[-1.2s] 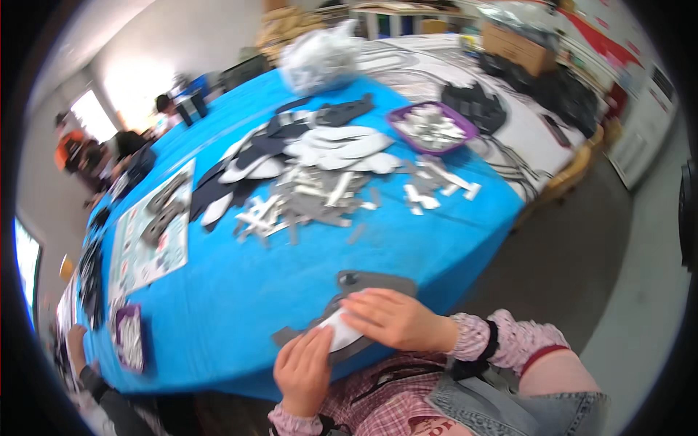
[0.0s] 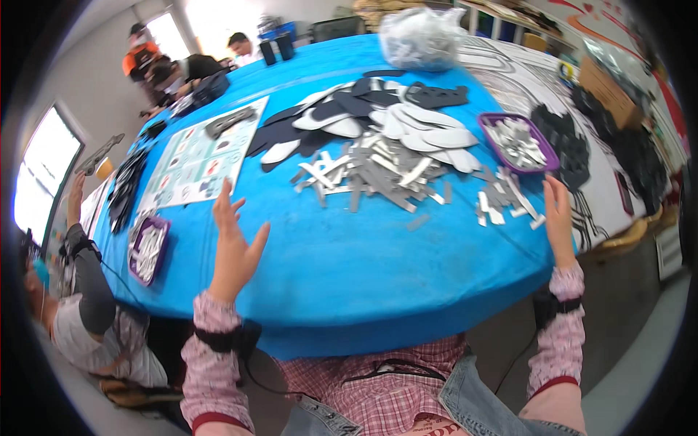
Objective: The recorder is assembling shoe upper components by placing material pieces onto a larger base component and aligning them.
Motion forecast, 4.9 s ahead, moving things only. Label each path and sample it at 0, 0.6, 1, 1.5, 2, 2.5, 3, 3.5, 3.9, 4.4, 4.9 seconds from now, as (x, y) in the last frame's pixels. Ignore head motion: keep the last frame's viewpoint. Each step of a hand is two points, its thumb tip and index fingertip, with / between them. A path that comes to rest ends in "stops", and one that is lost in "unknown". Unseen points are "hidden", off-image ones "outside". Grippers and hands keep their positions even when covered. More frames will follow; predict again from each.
dark gray shoe upper with white pad: (569, 155) (569, 155) (576, 153) (594, 154) (407, 272) (406, 275) (404, 280) (420, 291) (599, 168) (570, 147) (570, 147)
left hand: (263, 224)/(232, 181) (283, 160)/(274, 148) (269, 165)/(261, 149) (266, 175)/(258, 136) (402, 339)/(404, 280) (387, 330)/(399, 279) (374, 336)/(379, 282) (342, 314)/(312, 265) (310, 279)/(300, 245) (317, 288)/(306, 251) (271, 198)/(265, 173)
right hand: (545, 188)/(545, 180) (466, 250)/(469, 227) (553, 171)/(575, 153) (606, 166)/(605, 167) (428, 312)/(436, 262) (405, 321)/(413, 270) (417, 322)/(430, 260) (448, 304)/(435, 284) (606, 177)/(601, 170) (555, 146)/(562, 143) (461, 249)/(468, 217)

